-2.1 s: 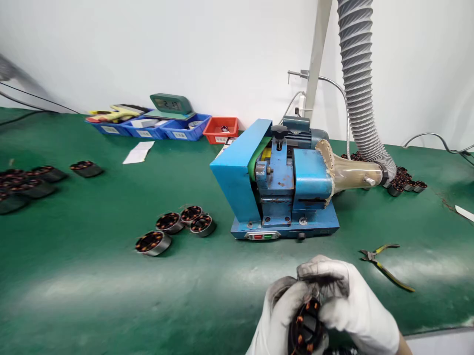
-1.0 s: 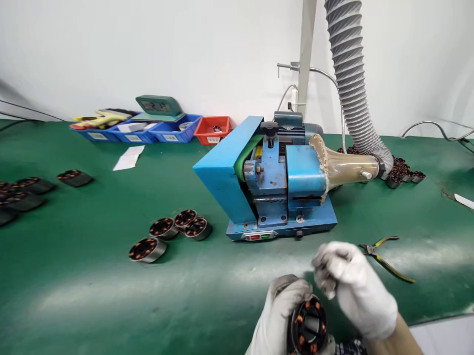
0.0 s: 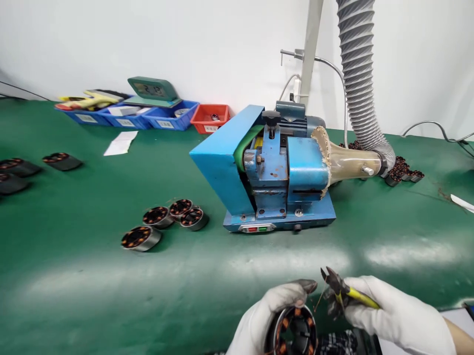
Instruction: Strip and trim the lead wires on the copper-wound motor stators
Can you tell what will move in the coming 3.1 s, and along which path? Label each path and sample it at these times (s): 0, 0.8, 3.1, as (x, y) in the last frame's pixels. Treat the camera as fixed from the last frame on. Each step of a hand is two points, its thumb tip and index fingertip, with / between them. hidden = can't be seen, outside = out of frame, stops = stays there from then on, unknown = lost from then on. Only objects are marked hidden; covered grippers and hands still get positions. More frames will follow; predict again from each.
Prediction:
yellow-handled cutting pliers: (345, 291) (352, 278) (347, 269)
copper-wound motor stator: (294, 333) (286, 344) hidden
left hand: (293, 293)/(302, 295) (288, 297)/(297, 303) unknown
right hand: (343, 319)/(331, 304) (339, 307)/(334, 305) (341, 279)/(337, 285)

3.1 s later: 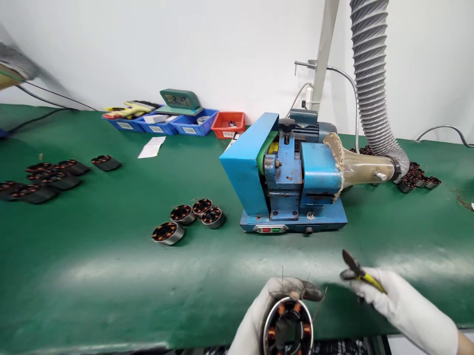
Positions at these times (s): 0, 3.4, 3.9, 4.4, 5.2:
yellow-handled cutting pliers: (359, 273) (377, 264) stops
copper-wound motor stator: (213, 217) (213, 217) (213, 217) (274, 280) (286, 287)
right hand: (354, 282)/(350, 288) (374, 184)/(379, 183) unknown

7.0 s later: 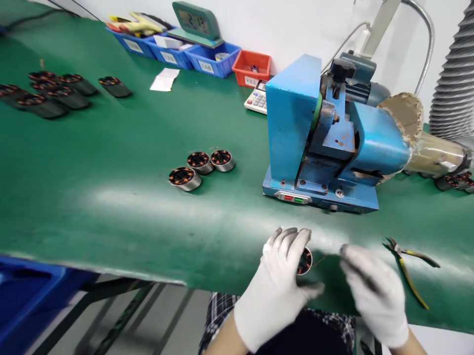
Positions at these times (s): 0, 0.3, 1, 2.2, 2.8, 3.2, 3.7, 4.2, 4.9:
yellow-handled cutting pliers: (404, 258) (404, 258) (391, 249) (424, 264) (424, 264) (424, 264) (424, 264) (411, 261) (355, 293)
copper-wound motor stator: (303, 260) (310, 263) hidden (307, 292) (311, 275) (312, 265) (305, 262) hidden hidden
left hand: (317, 286)/(311, 236) (322, 277)/(317, 235) (313, 260)/(317, 261) (305, 301)/(337, 296) (323, 301)/(340, 294) (311, 272)/(335, 266) (309, 279)/(313, 251) (321, 262)/(326, 264) (324, 274)/(329, 275)
right hand: (346, 260)/(339, 249) (323, 273)/(309, 245) (361, 238)/(358, 240) (338, 269)/(330, 281) (343, 275)/(337, 284) (331, 258)/(325, 268) (376, 250)/(361, 249) (400, 262)/(411, 253) (344, 307)/(343, 318)

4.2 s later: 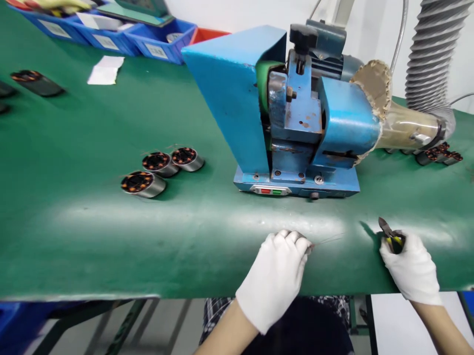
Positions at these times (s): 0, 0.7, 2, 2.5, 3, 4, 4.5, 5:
yellow-handled cutting pliers: (393, 240) (335, 282) (414, 219) (379, 235) (433, 269) (433, 269) (378, 240) (360, 278)
copper-wound motor stator: hidden hidden (277, 255) (298, 267) (319, 282) (316, 283) (314, 284) (307, 316)
left hand: (304, 253)/(310, 254) (308, 265)/(314, 264) (296, 274)/(290, 237) (315, 310)/(307, 242) (340, 310)/(322, 244) unknown
right hand: (384, 241)/(394, 231) (328, 294)/(328, 304) (411, 219)/(403, 202) (381, 244)/(375, 221) (344, 254)/(342, 260) (409, 216)/(385, 208) (373, 244)/(384, 233) (362, 298)/(331, 271)

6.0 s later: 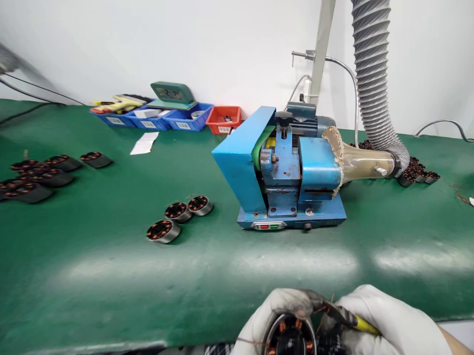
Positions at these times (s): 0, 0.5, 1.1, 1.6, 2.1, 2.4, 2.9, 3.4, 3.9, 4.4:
yellow-handled cutting pliers: (347, 318) (351, 302) (352, 295) (363, 256) (335, 299) (336, 302) (335, 302) (382, 255) (373, 259) (373, 259)
copper-wound motor stator: (290, 338) (304, 319) (297, 296) (297, 327) (291, 332) (289, 332) (288, 335) (298, 327) (307, 298) (317, 304)
left hand: (308, 317)/(299, 326) (299, 287)/(293, 259) (314, 297)/(321, 280) (292, 284)/(306, 293) (299, 291)/(296, 302) (289, 300)/(288, 294) (278, 311)/(281, 313) (303, 279)/(314, 281) (321, 304)/(310, 267) (285, 269)/(300, 284)
right hand: (334, 340)/(340, 348) (331, 315)/(313, 305) (317, 322)/(312, 297) (341, 255)/(335, 256) (326, 319)/(306, 314) (324, 317)/(328, 327) (324, 315)/(330, 323) (386, 259)/(380, 250) (331, 304)/(325, 267) unknown

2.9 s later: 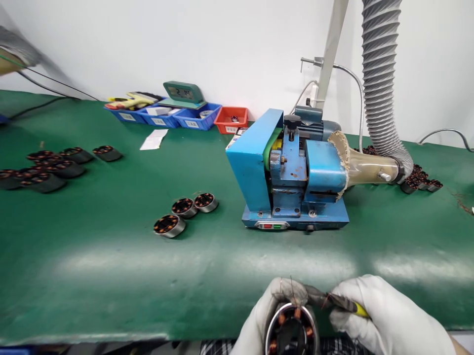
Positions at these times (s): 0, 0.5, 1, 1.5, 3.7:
yellow-handled cutting pliers: (338, 302) (383, 260) (377, 261) stops
copper-wound motor stator: (292, 331) (301, 324) (310, 297) (322, 300) (399, 188)
left hand: (284, 307)/(283, 310) (307, 278)/(318, 281) (325, 302)/(314, 267) (292, 265)/(306, 281) unknown
right hand: (328, 313)/(332, 323) (387, 264)/(381, 255) (332, 305)/(328, 268) unknown

